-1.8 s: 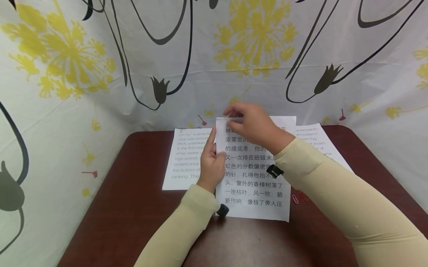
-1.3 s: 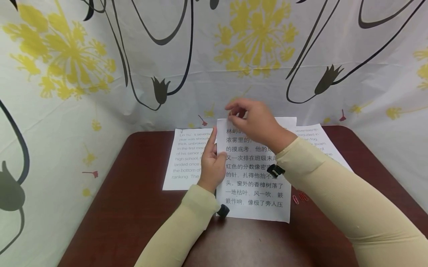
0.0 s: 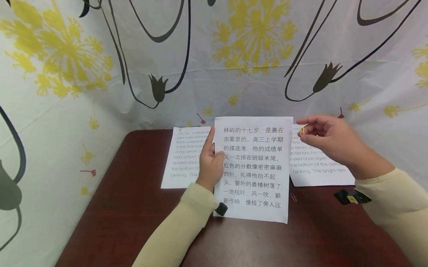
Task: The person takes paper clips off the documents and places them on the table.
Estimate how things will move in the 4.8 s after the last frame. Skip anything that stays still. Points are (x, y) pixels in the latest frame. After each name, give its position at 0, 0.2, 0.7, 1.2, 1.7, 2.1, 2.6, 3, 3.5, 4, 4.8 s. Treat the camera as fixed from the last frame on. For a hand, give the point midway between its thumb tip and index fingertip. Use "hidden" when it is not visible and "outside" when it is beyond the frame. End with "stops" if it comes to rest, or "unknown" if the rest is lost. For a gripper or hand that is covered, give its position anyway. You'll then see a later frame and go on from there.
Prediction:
document with Chinese text: (253, 168) (253, 168) (253, 168) (253, 168) (253, 168) (252, 165) (251, 161) (251, 159) (257, 141) (253, 144) (252, 151)
yellow paper clip: (302, 131) (306, 144) (307, 173) (309, 190) (313, 195) stops
left hand: (221, 138) (221, 139) (221, 139) (221, 139) (221, 139) (220, 138) (217, 137) (217, 135) (223, 141) (230, 149) (229, 151)
right hand: (303, 131) (308, 143) (311, 174) (311, 192) (308, 169) (295, 161) (289, 166) (289, 161) (293, 145) (287, 141) (283, 143)

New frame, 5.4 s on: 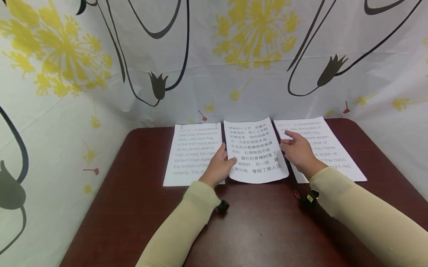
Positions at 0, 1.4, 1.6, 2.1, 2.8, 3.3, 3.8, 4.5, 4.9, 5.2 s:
document with English text: (195, 154) (195, 154) (197, 152) (197, 154) (197, 157) (198, 158) (197, 157) (195, 158) (194, 149) (206, 144)
pink paper clip: (216, 126) (216, 126) (215, 126) (215, 126) (214, 127) (215, 127) (214, 127) (211, 129) (215, 116) (232, 101)
green paper clip: (182, 127) (182, 127) (180, 127) (181, 128) (179, 132) (179, 132) (179, 133) (175, 128) (177, 105) (183, 90)
left hand: (233, 150) (174, 150) (172, 151) (167, 152) (169, 153) (176, 157) (175, 154) (172, 154) (169, 144) (174, 141)
right hand: (288, 136) (221, 153) (219, 156) (221, 154) (222, 158) (221, 156) (221, 155) (222, 154) (228, 148) (245, 125)

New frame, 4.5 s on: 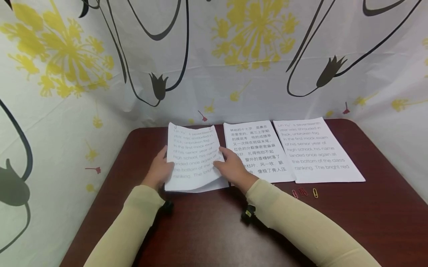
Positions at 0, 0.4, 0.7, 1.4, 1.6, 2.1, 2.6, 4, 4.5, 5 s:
document with English text: (194, 157) (192, 148) (202, 141) (245, 150) (252, 158) (254, 164) (257, 163) (251, 163) stops
pink paper clip: (211, 129) (215, 116) (231, 102) (287, 104) (287, 110) (290, 117) (292, 114) (321, 170) (321, 192) (321, 192)
green paper clip: (175, 128) (177, 106) (183, 91) (220, 98) (221, 113) (224, 118) stops
left hand: (172, 154) (169, 144) (175, 141) (211, 148) (217, 143) (222, 133) stops
right hand: (221, 154) (228, 148) (245, 125) (291, 100) (291, 105) (291, 114) (292, 112) (324, 172) (323, 179) (281, 123)

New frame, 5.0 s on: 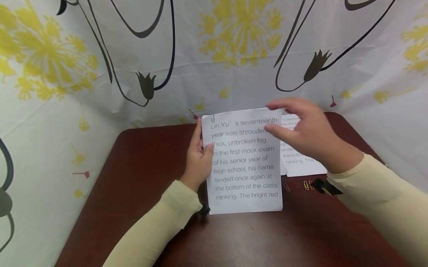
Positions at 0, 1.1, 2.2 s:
green paper clip: (213, 118) (218, 117) (306, 136)
right hand: (270, 118) (220, 117) (306, 134)

